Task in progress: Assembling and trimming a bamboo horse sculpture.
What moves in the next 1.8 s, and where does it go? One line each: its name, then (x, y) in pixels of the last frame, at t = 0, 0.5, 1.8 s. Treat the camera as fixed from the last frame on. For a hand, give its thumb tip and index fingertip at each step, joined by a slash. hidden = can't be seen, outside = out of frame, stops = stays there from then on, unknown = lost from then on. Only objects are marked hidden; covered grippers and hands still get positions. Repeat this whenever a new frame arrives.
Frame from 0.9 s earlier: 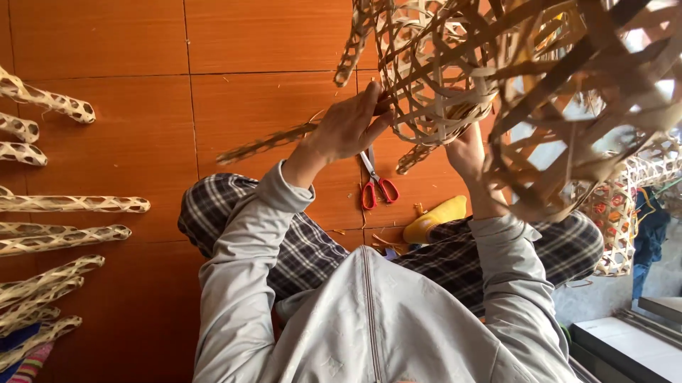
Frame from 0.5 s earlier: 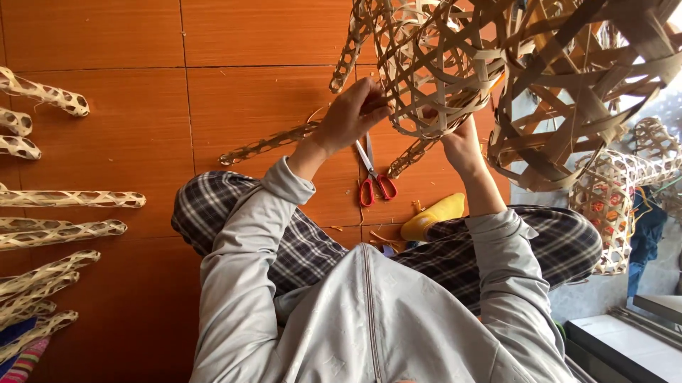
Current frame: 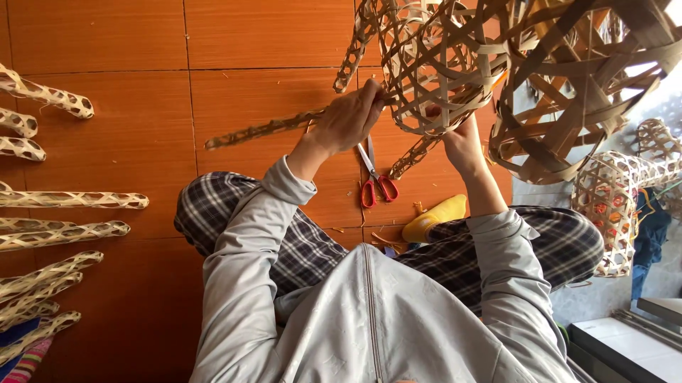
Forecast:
woven bamboo horse sculpture: (469, 64) (457, 61) (438, 51)
left hand: (383, 102)/(374, 97) (385, 97)/(374, 86) (400, 89)/(387, 72)
right hand: (434, 117)/(434, 110) (432, 116)/(440, 95) (473, 113)/(507, 68)

